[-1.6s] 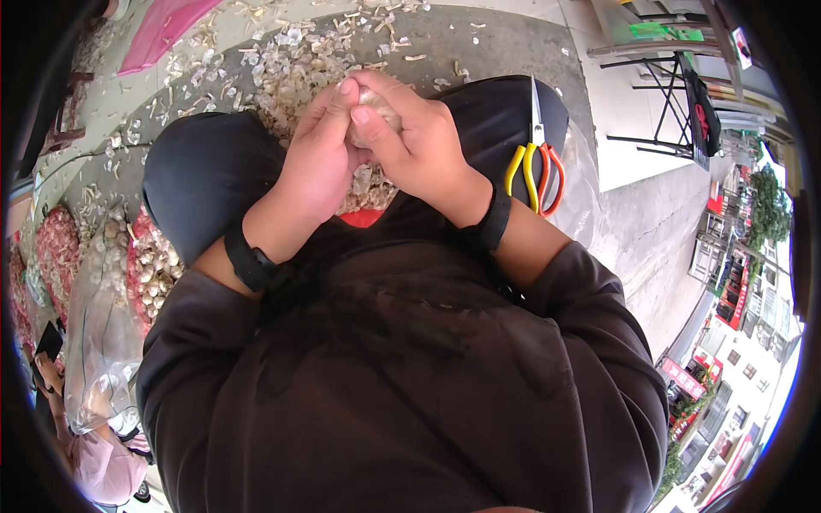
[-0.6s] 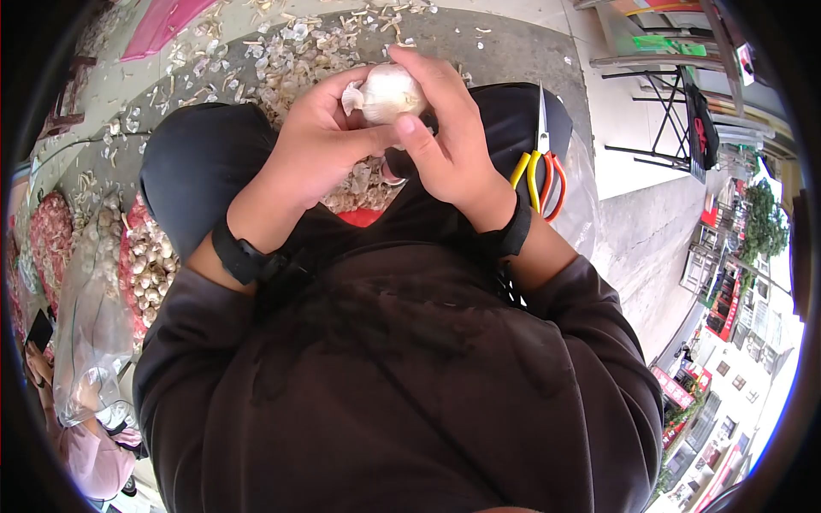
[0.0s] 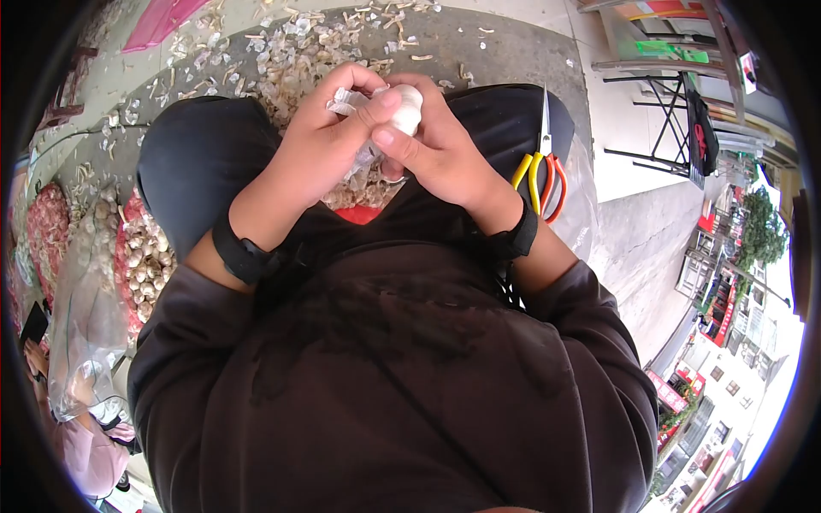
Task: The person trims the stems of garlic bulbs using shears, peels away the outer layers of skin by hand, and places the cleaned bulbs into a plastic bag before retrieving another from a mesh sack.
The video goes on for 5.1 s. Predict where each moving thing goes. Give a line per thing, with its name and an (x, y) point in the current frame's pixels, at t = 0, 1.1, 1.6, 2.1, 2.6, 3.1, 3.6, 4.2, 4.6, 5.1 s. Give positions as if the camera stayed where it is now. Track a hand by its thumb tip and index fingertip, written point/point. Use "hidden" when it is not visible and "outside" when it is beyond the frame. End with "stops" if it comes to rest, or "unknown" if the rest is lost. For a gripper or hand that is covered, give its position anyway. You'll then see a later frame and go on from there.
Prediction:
white garlic bulb: (399, 112) (406, 122) (399, 112) (354, 99) (381, 85) (366, 88) (371, 91) (346, 84) stops
shears with yellow and orange handles: (543, 163) (543, 163) (543, 163) (542, 166) (497, 173) (449, 145) (450, 150) (451, 153) (447, 155) (444, 160)
left hand: (391, 93)/(388, 99) (366, 122)/(366, 101) (406, 140)/(412, 68) (386, 136)/(349, 54) (382, 130)/(385, 43) (374, 130)/(374, 47) (370, 120)/(378, 53) (317, 89)/(364, 56) (324, 87)/(366, 70) (325, 85)/(366, 58)
right hand: (382, 125)/(381, 92) (433, 90)/(370, 110) (454, 71)/(381, 77) (537, 200)/(553, 173) (462, 223)/(508, 137) (422, 189)/(447, 102) (426, 171)/(446, 129) (419, 190)/(448, 103) (422, 175)/(443, 119) (405, 188)/(437, 131)

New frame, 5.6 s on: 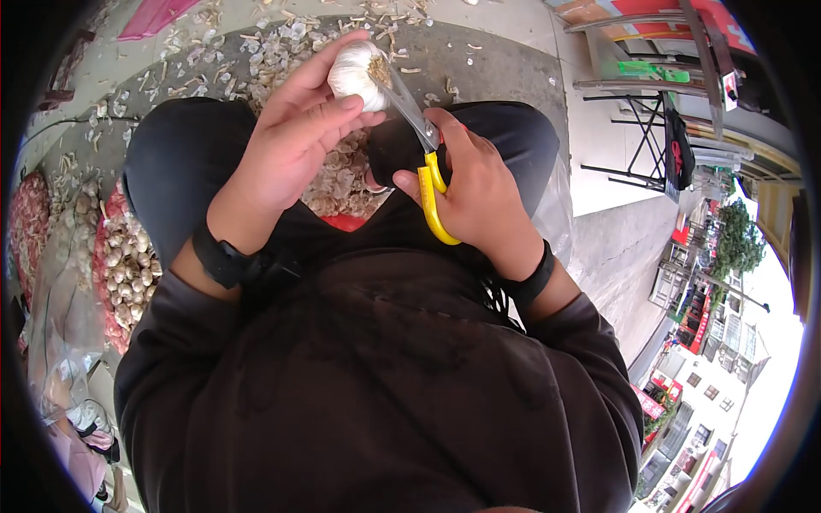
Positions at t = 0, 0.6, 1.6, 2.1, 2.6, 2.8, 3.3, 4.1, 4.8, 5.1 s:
white garlic bulb: (359, 77) (361, 88) (439, 183) (557, 329) hidden hidden hidden hidden hidden hidden
shears with yellow and orange handles: (431, 151) (447, 146) (489, 209) (489, 209) (489, 209) (489, 209) (492, 208) (491, 196) (475, 123) (464, 140)
white garlic bulb: hidden hidden hidden hidden hidden hidden hidden hidden outside (418, 40)
left hand: (351, 97)/(367, 38) (334, 98)/(368, 46) (442, 143)/(460, 130) (373, 117)/(366, 60) (369, 123)/(376, 90) (254, 58)/(265, 17) (158, 257)/(158, 258) (192, 243)/(182, 248) outside outside
right hand: (400, 179)/(436, 117) (414, 162)/(440, 149) (413, 200)/(455, 116) (560, 337)/(539, 326) (565, 232)/(562, 215) (526, 255)/(523, 251) (506, 240)/(499, 208) (492, 232)/(494, 189) (415, 204)/(495, 106) (426, 206)/(486, 125)

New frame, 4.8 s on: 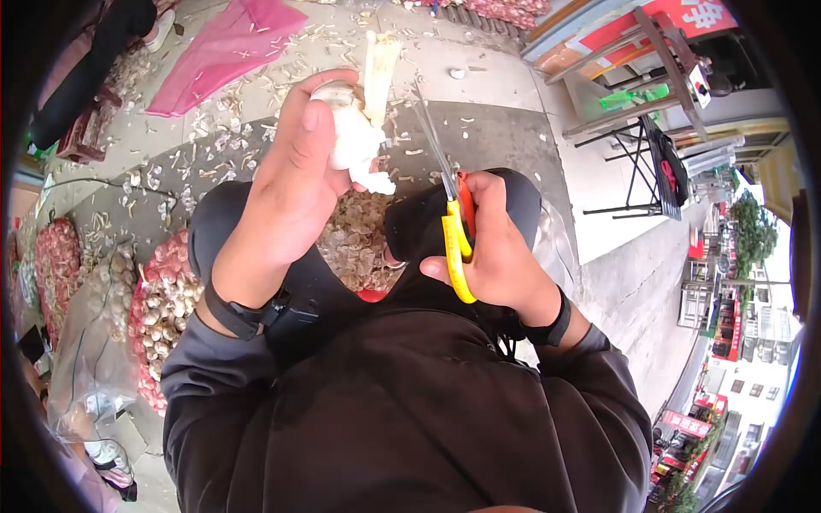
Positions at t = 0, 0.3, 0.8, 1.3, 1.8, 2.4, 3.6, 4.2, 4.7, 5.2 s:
shears with yellow and orange handles: (455, 203) (451, 216) (474, 191) (524, 236) stops
white garlic bulb: (349, 131) (406, 154) (407, 169) (388, 189) (406, 183) (406, 172) (388, 191) (382, 182) (397, 176) (397, 182)
left hand: (298, 94)/(362, 80) (391, 130)/(409, 118) (404, 154)/(423, 143) (387, 154)/(403, 160) (389, 146)/(404, 149) (389, 149)/(406, 146) (378, 165)/(394, 170) (378, 150)/(381, 156) (378, 151)/(395, 160) (374, 154)/(396, 155)
right hand: (419, 266)/(464, 190) (428, 268)/(464, 203) (457, 215)/(490, 202) (523, 252)/(536, 244) (399, 180)/(399, 162) (433, 150)/(406, 156) (394, 180)/(387, 169) (385, 184)/(394, 156) (391, 170)/(393, 152) (408, 156)/(387, 164)

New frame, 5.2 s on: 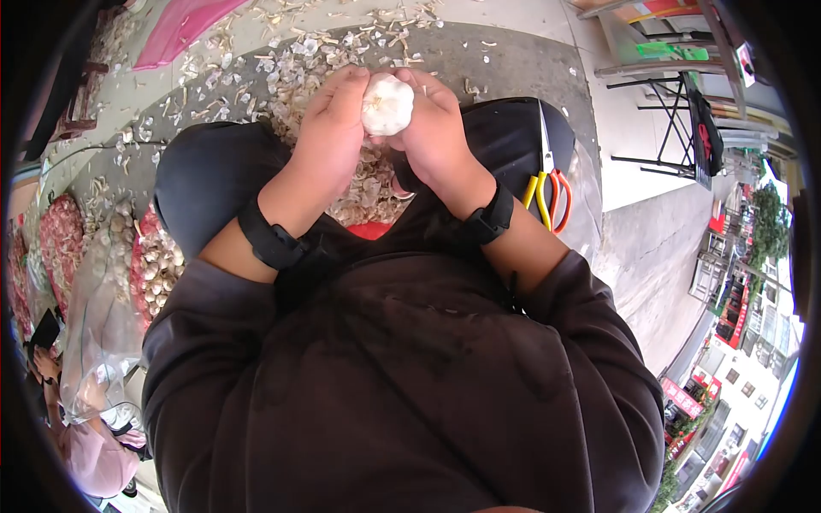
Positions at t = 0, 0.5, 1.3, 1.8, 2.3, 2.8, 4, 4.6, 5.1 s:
white garlic bulb: (386, 105) (377, 91) (377, 96) (370, 97) (372, 97) (381, 86) (357, 119) (338, 97) (535, 156)
left hand: (354, 72)/(386, 72) (396, 99)/(377, 65) (356, 71)/(385, 61) (327, 61)/(366, 64) (353, 65)/(362, 73) (356, 65)/(379, 49) (345, 74)/(367, 62) (318, 53)/(339, 55) (352, 74)/(379, 73)
right hand: (401, 73)/(373, 83) (390, 111)/(387, 71) (374, 109)/(383, 59) (365, 95)/(363, 56) (361, 86)/(352, 81) (365, 104)/(386, 53) (381, 127)/(358, 89) (367, 141)/(361, 123) (507, 155)/(506, 135)

